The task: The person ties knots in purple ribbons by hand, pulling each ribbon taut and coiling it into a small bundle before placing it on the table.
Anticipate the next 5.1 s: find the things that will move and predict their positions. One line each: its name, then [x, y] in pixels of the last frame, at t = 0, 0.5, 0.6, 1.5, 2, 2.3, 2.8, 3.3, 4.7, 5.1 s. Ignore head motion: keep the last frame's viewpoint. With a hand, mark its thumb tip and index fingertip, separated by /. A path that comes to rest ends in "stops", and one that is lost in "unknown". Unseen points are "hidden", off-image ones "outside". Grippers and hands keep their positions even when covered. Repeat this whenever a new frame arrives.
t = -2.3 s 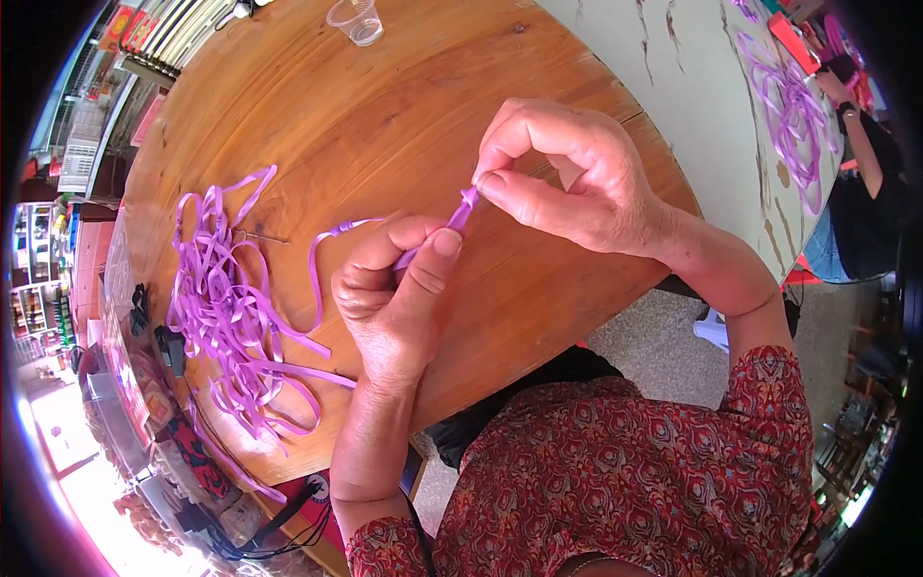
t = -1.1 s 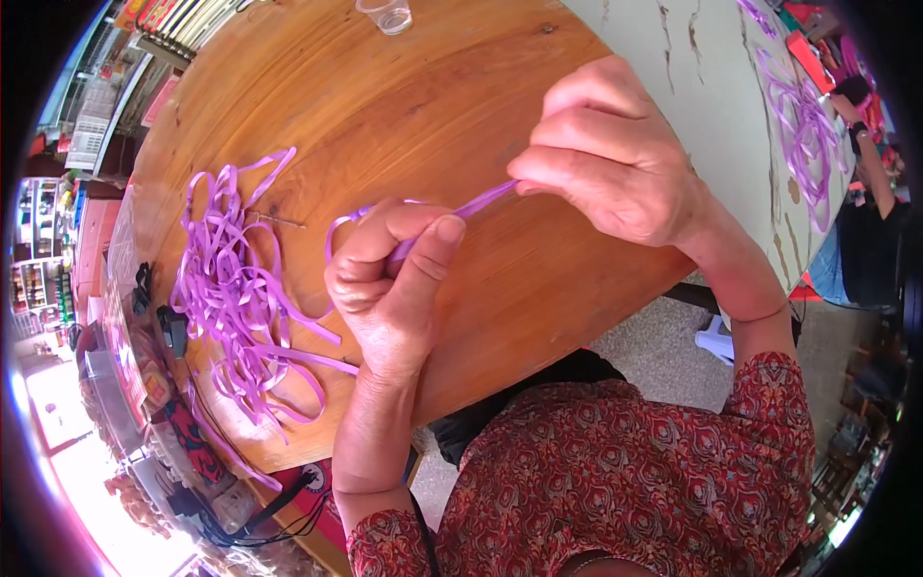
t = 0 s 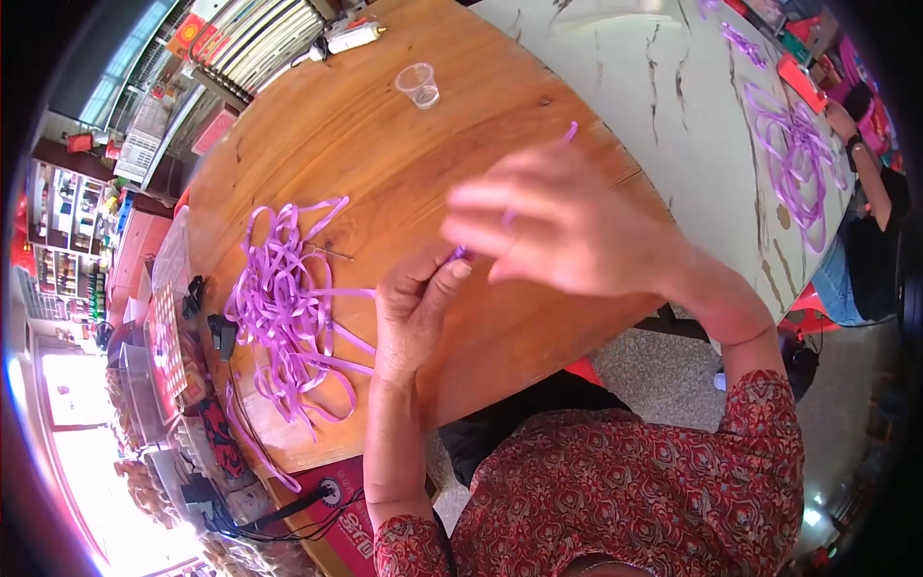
purple ribbon with beads: [461, 254] [475, 304] [489, 277] [477, 217] [481, 243] [543, 280] [515, 320] [486, 311] [456, 294] [460, 297]
left hand: [462, 269]/[467, 261] [445, 330]/[449, 327] [403, 336]/[405, 334] [242, 361]/[249, 353] [225, 360]/[242, 359] [324, 318]/[341, 297] [398, 315]/[416, 297] [396, 258]/[427, 258] [424, 262]/[416, 245] [420, 264]/[414, 239]
right hand: [511, 243]/[471, 205] [531, 293]/[522, 277] [591, 231]/[588, 220] [750, 110]/[740, 97] [762, 88]/[748, 69] [761, 91]/[740, 56] [519, 245]/[497, 205] [456, 252]/[438, 239] [471, 242]/[444, 215] [467, 248]/[446, 234]

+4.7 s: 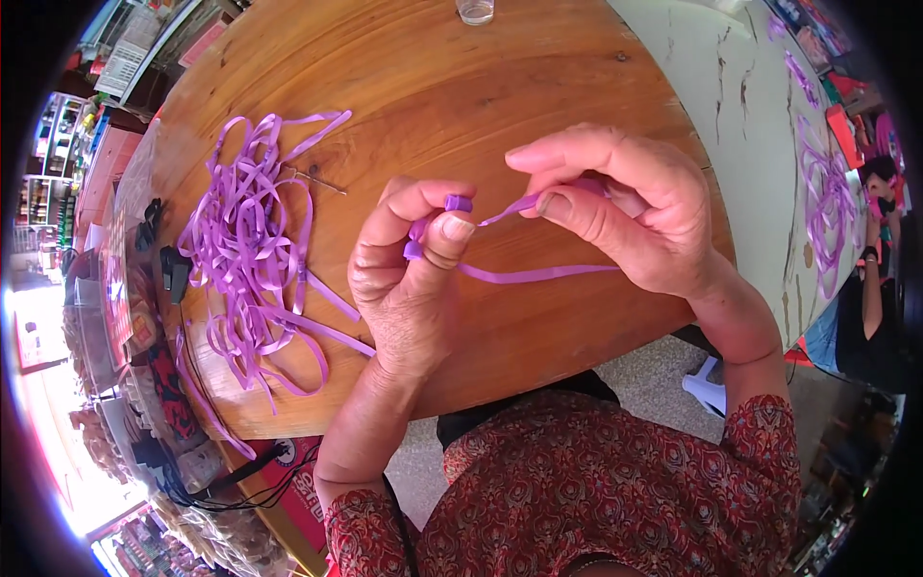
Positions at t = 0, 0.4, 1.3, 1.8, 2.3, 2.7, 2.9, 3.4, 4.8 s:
purple ribbon with beads: [512, 274] [520, 280] [515, 296] [514, 250] [515, 249] [516, 243] [519, 243] [516, 242] [537, 307]
left hand: [469, 220]/[459, 193] [465, 222]/[459, 184] [460, 228]/[484, 195] [517, 248]/[491, 216] [527, 252]/[498, 218] [524, 246]/[505, 218] [524, 246]/[509, 217] [524, 247]/[504, 209] [483, 222]/[487, 201]
right hand: [546, 205]/[521, 159] [539, 213]/[522, 188] [541, 215]/[537, 199] [536, 240]/[522, 223] [535, 227]/[523, 209] [539, 221]/[530, 205] stops

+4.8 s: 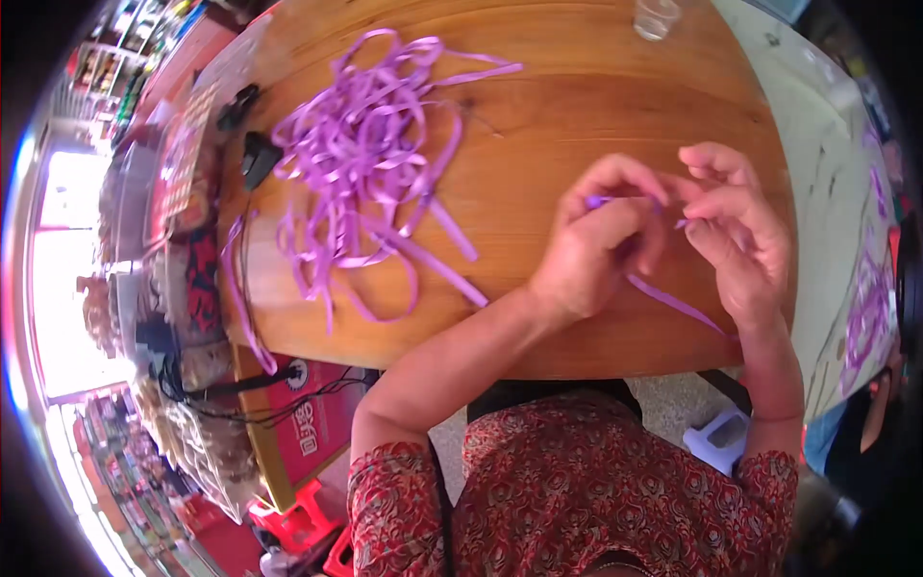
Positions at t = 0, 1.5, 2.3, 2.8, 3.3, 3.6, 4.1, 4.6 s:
purple ribbon with beads: [666, 297] [652, 219] [660, 213] [534, 245] [140, 280] [216, 230] [227, 234] [220, 248]
left hand: [641, 210]/[652, 194] [625, 159]/[633, 174] [639, 163]/[640, 165] [468, 120]/[509, 146] [70, 273]/[89, 254] [187, 218]/[194, 217] [218, 242]/[209, 223] [212, 212]/[209, 203]
right hand: [691, 224]/[691, 212] [699, 133]/[688, 108] [670, 162]/[671, 149] [664, 154]/[657, 147] [671, 146]/[664, 139] [671, 147]/[665, 140] [667, 147]/[661, 139] [663, 145]/[659, 138]

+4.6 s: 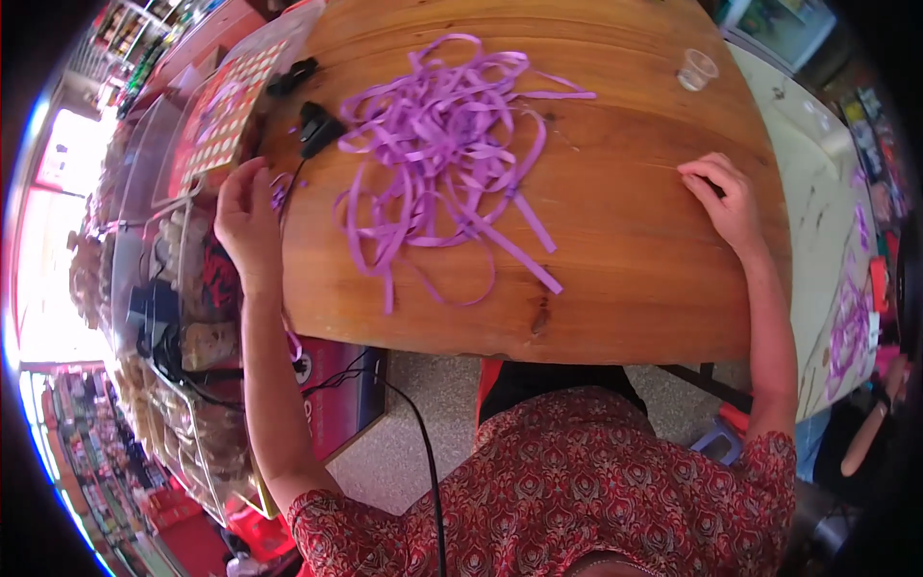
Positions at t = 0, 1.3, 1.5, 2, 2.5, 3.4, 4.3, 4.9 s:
purple ribbon with beads: hidden [515, 168] [518, 159] [640, 162] [633, 177] [614, 174] [651, 200] [659, 205]
left hand: [270, 172]/[267, 163] [498, 186]/[496, 172] [506, 174]/[508, 157] [622, 164]/[630, 145] [600, 179]/[601, 163] [671, 195]/[668, 197] [683, 209]/[683, 203] [683, 210]/[689, 195]
right hand: [693, 176]/[690, 170] [677, 192]/[674, 184] [678, 193]/[676, 185] [677, 223]/[656, 154] [706, 215]/[688, 202] [728, 196]/[728, 167] [705, 248]/[705, 240] [712, 213]/[702, 182]

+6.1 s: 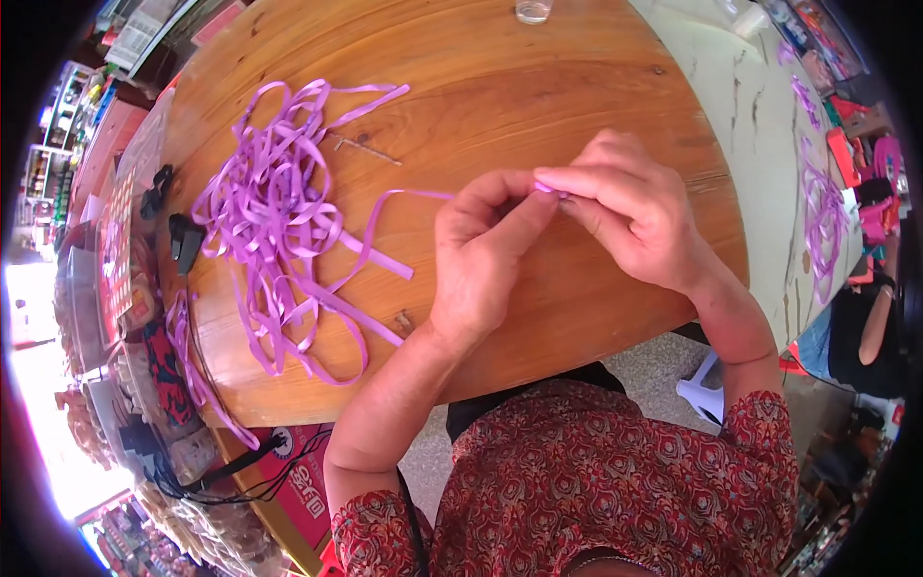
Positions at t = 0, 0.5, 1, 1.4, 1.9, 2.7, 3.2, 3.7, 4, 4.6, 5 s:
purple ribbon with beads: [537, 193] [499, 207] [506, 194] [516, 194] [531, 184] [513, 193] [545, 192] [552, 194] [549, 196] [491, 214] [510, 185]
left hand: [542, 192]/[549, 188] [540, 207]/[540, 203] [539, 186]/[539, 181] [540, 193]/[536, 182] [528, 193]/[534, 180] [495, 208]/[507, 191] [534, 212]/[536, 183] [531, 202]/[542, 199] [538, 201]/[549, 198] [543, 213]/[543, 219] [506, 191]/[513, 196]
right hand: [573, 202]/[548, 176] [579, 217]/[551, 193] [568, 186]/[565, 149] [568, 184]/[569, 182] [565, 186]/[556, 180] [547, 210]/[560, 204] [577, 190]/[569, 182] [584, 181]/[570, 170] [579, 210]/[559, 151] [581, 214]/[587, 193] [559, 203]/[544, 152]

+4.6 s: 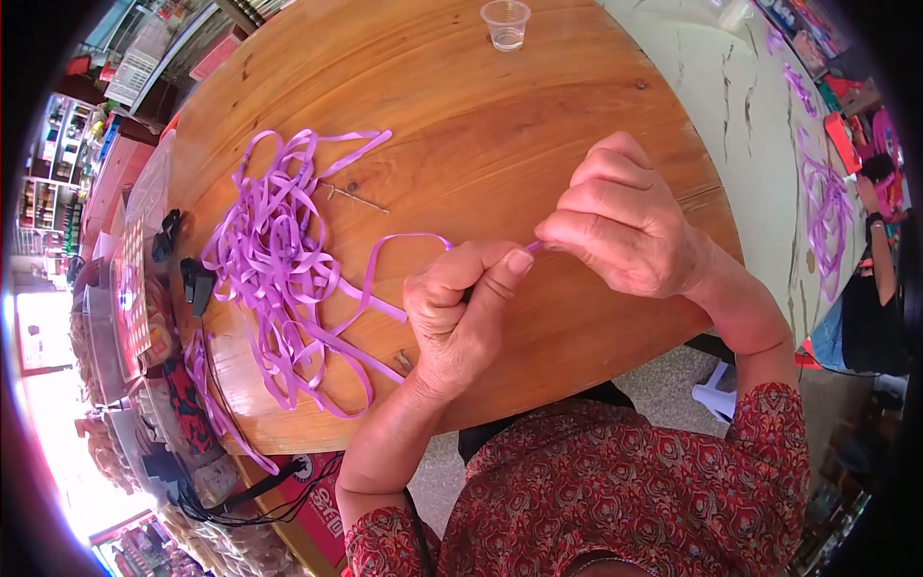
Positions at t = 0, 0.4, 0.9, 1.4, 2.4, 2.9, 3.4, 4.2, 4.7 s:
purple ribbon with beads: [469, 260] [483, 233] [507, 282] [511, 297] [552, 226] [561, 227] [533, 227] [530, 238] [561, 244]
left hand: [520, 254]/[521, 259] [479, 240]/[488, 242] [482, 345]/[523, 318] [160, 356]/[183, 353] [524, 237]/[523, 235] [555, 214]/[553, 185] [566, 213]/[568, 208] [556, 233]/[556, 227] [553, 227]/[547, 218]
right hand: [557, 252]/[559, 233] [536, 241]/[515, 195] [505, 359]/[462, 326] [642, 240]/[633, 235] [621, 212]/[614, 197] [582, 216]/[577, 203] [589, 204]/[570, 191] [583, 227]/[579, 210] [587, 258]/[571, 249]

